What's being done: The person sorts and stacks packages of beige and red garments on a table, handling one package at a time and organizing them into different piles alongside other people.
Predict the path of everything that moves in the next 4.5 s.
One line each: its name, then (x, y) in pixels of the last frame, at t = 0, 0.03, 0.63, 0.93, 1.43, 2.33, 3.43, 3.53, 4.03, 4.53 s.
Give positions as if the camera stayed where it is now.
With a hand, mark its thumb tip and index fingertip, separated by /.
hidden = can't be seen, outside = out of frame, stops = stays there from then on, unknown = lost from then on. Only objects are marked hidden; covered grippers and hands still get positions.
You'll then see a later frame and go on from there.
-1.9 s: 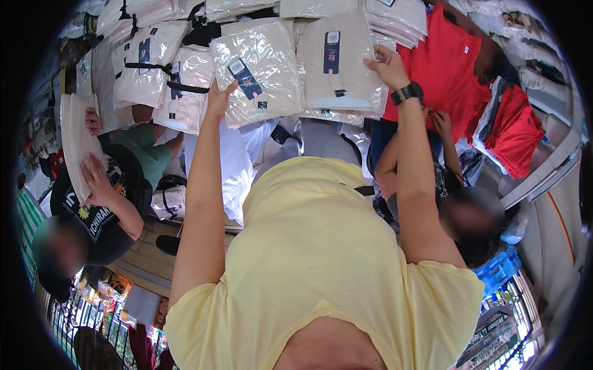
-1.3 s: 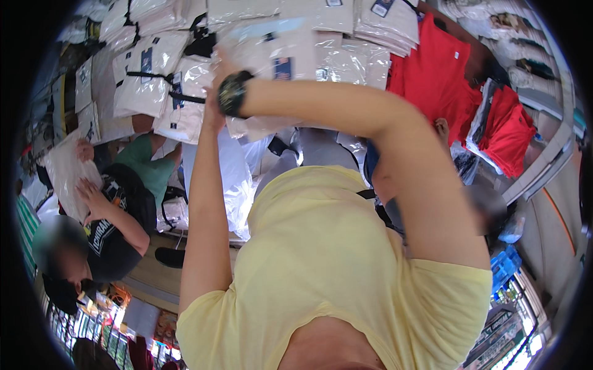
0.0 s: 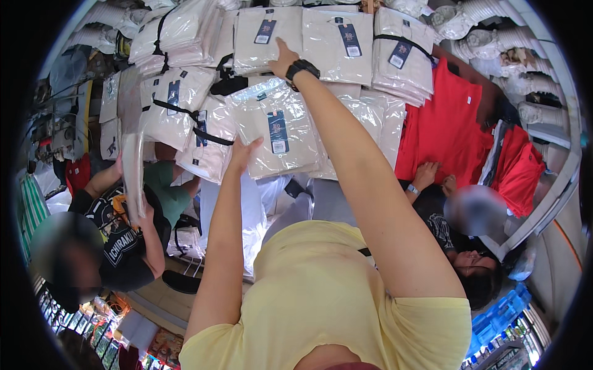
bagged beige garment with blue tag: (357, 116) (357, 116) (357, 116) (357, 116) (347, 141) (369, 148) (312, 162) (296, 158) (285, 136) (274, 127)
left hand: (263, 139)/(249, 126) (262, 139)/(249, 127) (261, 139)/(241, 125) (260, 141)/(240, 128) (260, 139)/(241, 127) (258, 141)/(240, 127) (262, 139)/(238, 122) (262, 138)/(240, 121) (257, 142)/(237, 126) (246, 135)/(235, 128)
right hand: (271, 63)/(280, 40) (272, 64)/(282, 42) (305, 113)/(313, 104) (324, 128)/(340, 114) (373, 136)/(379, 137) (395, 140)/(395, 127) (311, 141)/(296, 135) (286, 148)/(277, 144) (319, 132)/(339, 122) (303, 115)/(311, 108)

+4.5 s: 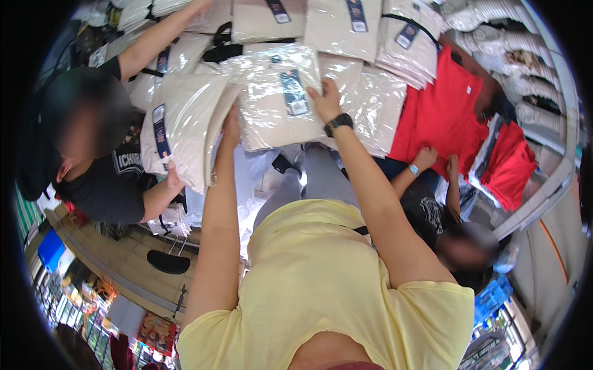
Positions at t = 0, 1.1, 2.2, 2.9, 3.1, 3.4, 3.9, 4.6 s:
bagged beige garment with blue tag: hidden (239, 31) (239, 31) (229, 34) (234, 30) (245, 18) (344, 22) (351, 28)
bagged beige garment with blue tag: (345, 81) (354, 106) (349, 79) (349, 79) (349, 79) (349, 79) (349, 79) (349, 102)
left hand: (243, 106)/(232, 99) (256, 106)/(240, 96) (253, 108)/(238, 98) (258, 107)/(243, 99) (260, 104)/(245, 96) (259, 104)/(246, 95) (260, 103)/(247, 93) (255, 104)/(241, 96)
right hand: (305, 89)/(314, 83) (370, 121)/(376, 122) (349, 94)/(364, 84) (253, 40)/(273, 39) (254, 32)/(272, 30) (266, 14)/(276, 8) (381, 13)/(397, 12) (368, 105)/(381, 106)

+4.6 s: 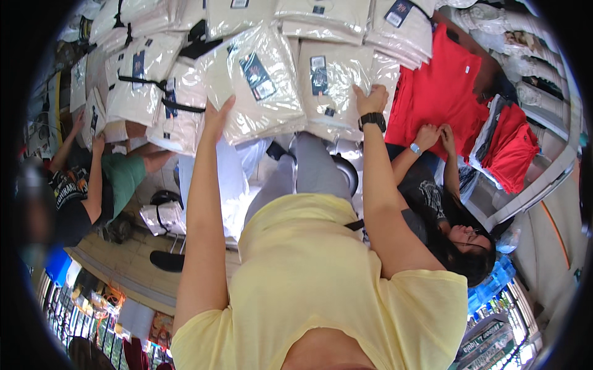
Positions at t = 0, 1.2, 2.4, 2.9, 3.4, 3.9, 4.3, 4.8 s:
bagged beige garment with blue tag: (335, 88) (391, 69) outside outside hidden hidden hidden hidden
bagged beige garment with blue tag: hidden (324, 94) (334, 92) (371, 96) outside outside stops
right hand: (359, 87)/(374, 88) (406, 59)/(404, 42) (351, 99)/(359, 100) (384, 96)/(392, 85) outside (356, 58)/(375, 58) (347, 102)/(357, 102) (289, 86)/(300, 80)

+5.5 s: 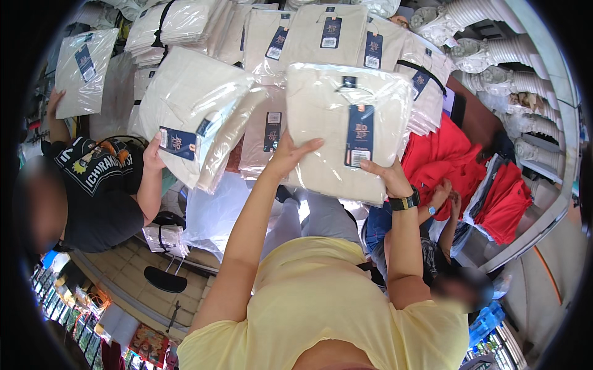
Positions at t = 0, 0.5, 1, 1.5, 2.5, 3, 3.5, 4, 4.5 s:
stack of bagged beige garments: (345, 129) (398, 134) (287, 33) (270, 67) (246, 47) (246, 47) hidden hidden hidden
stack of bagged beige garments: (264, 134) (264, 134) (264, 134) (264, 134) (288, 158) (369, 119) (263, 45) (247, 37) hidden
stack of bagged cream garments: (199, 113) (199, 113) (199, 113) (199, 113) (199, 113) (199, 113) (199, 113) (210, 128) (259, 69)
left hand: (321, 142)/(307, 118) (358, 144)/(343, 102) (267, 21)/outside (254, 61)/(241, 45) (268, 175)/(262, 162) (247, 173)/(289, 156) (195, 177)/(209, 135) (228, 154)/(222, 142) (224, 105)/(216, 88)
right hand: (361, 163)/(364, 143) (384, 167)/(379, 150) (303, 29)/(296, 29) (284, 59)/(298, 40) (305, 169)/(308, 155) (408, 150)/(388, 119) (293, 4)/(288, 7) (256, 57)/(263, 59) (301, 69)/(300, 38)

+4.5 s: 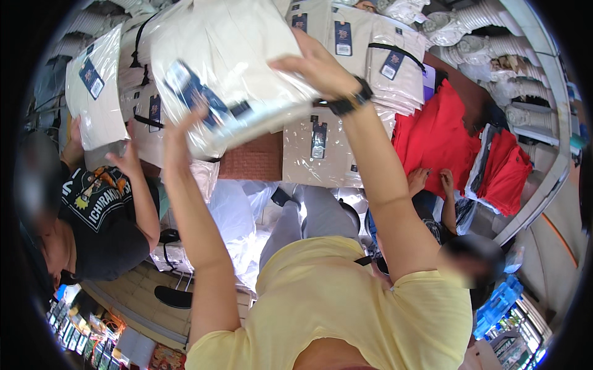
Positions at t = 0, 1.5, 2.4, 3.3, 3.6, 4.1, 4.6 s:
bagged beige garment with blue tag: (315, 148) (315, 148) (270, 184) (274, 166) (270, 165) (274, 146) (274, 146)
bagged beige garment with blue tag: hidden (344, 39) (323, 79) stops
bagged beige garment with blue tag: hidden hidden (319, 140) (319, 140) (319, 140) (319, 73) (288, 71)
left hand: (205, 111)/(198, 97) (343, 81)/(352, 61) (258, 177)/(251, 168) (259, 177)/(251, 170) (263, 176)/(252, 166) (262, 151)/(245, 138) (261, 151)/(242, 134)
right hand: (272, 66)/(269, 38) (349, 50)/(356, 46) (265, 142)/(252, 115) (298, 156)/(309, 149) (322, 153)/(340, 142) (346, 99)/(343, 104) (351, 42)/(346, 31)

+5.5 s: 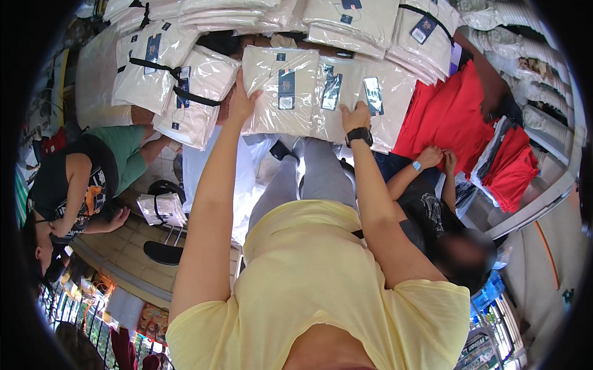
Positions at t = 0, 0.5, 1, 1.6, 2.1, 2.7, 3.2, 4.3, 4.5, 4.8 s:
bagged beige garment with blue tag: (280, 91) (296, 93) hidden hidden hidden hidden hidden hidden hidden hidden
bagged beige garment with blue tag: (350, 15) (350, 15) (350, 15) (354, 10) (295, 97) (298, 94) (298, 94) hidden hidden hidden
bagged beige garment with blue tag: (339, 97) (368, 114) (316, 96) (299, 94) hidden hidden hidden hidden hidden hidden
bagged beige garment with blue tag: hidden hidden hidden hidden (353, 12) (353, 12) (345, 24) (296, 118) (296, 129) (293, 119)
left hand: (260, 91)/(238, 69) (280, 92)/(258, 70) (293, 119)/(291, 104) (276, 106)/(256, 85) (273, 103)/(267, 90) (277, 104)/(254, 91) (268, 82)/(267, 75) (279, 121)/(274, 106) (272, 137)/(267, 120) (272, 125)/(267, 114)
right hand: (342, 107)/(356, 108) (388, 123)/(393, 108) (294, 87)/(285, 81) (388, 16)/(398, 17) (323, 125)/(336, 108) (338, 69)/(355, 64) (359, 69)/(356, 70) (307, 120)/(315, 100) (312, 132)/(315, 107) (308, 123)/(313, 101)

